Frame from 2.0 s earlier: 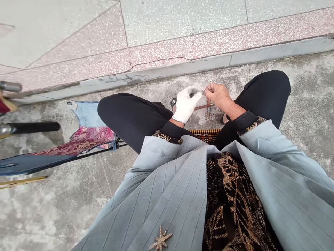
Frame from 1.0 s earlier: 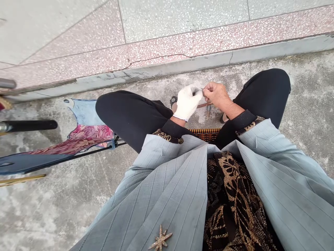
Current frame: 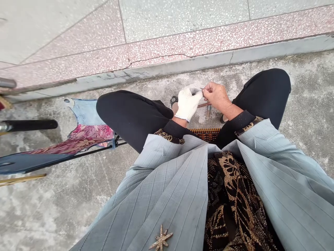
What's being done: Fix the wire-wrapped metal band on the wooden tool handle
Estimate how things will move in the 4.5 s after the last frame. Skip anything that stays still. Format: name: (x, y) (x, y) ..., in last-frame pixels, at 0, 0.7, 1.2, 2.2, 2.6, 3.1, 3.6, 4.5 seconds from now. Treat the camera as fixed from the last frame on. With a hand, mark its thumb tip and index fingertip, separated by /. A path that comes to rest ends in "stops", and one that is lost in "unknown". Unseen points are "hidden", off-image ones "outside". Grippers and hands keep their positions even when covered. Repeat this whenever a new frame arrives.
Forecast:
right hand: (202, 91)/(204, 94) (206, 92)/(204, 94) (208, 93)/(206, 95) (208, 95)/(206, 97) (208, 95)/(205, 97) (208, 94)/(205, 96) (209, 94)/(205, 98) (209, 98)/(209, 103)

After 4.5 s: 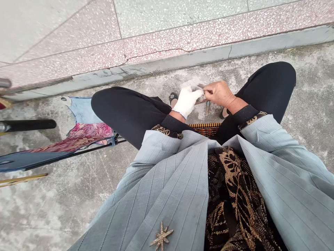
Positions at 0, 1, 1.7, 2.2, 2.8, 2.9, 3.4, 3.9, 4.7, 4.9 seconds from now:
right hand: (208, 92)/(207, 98) (203, 90)/(204, 92) (204, 90)/(206, 93) (205, 93)/(205, 95) (201, 93)/(206, 95) (201, 93)/(206, 94) (203, 90)/(207, 93) (205, 87)/(206, 91) stops

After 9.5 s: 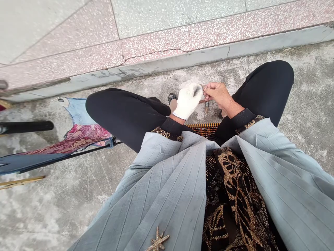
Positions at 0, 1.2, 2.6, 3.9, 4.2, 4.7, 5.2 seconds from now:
left hand: (198, 91)/(201, 92) (201, 92)/(202, 93) (201, 96)/(204, 96) (205, 95)/(204, 94) (204, 88)/(201, 89) (201, 89)/(200, 88) (199, 89)/(201, 89)
right hand: (201, 90)/(204, 92) (201, 91)/(205, 91) (202, 96)/(207, 96) (203, 95)/(209, 96) (203, 94)/(205, 90) (200, 89)/(206, 92) (205, 91)/(205, 93)

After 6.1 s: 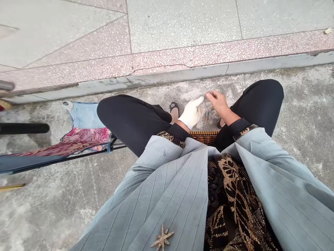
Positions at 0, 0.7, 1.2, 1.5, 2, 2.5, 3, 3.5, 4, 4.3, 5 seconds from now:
small metal band with wire: (206, 95) hidden hidden hidden (206, 86) (201, 36) (204, 44) (204, 44) (204, 44) (205, 46) (207, 46)
white work glove: (192, 113) (205, 115) (207, 116) (207, 117) (189, 118) stops
left hand: (206, 95)/(208, 96) (211, 98)/(220, 94) (199, 121)/(204, 116) (182, 100)/(183, 96) (193, 76)/(198, 75) (198, 31)/(202, 32) (204, 46)/(206, 43) (202, 46)/(205, 45) (203, 44)/(205, 51) (202, 48)/(202, 52) (208, 45)/(206, 47)
right hand: (206, 93)/(209, 98) (218, 85)/(214, 95) unknown

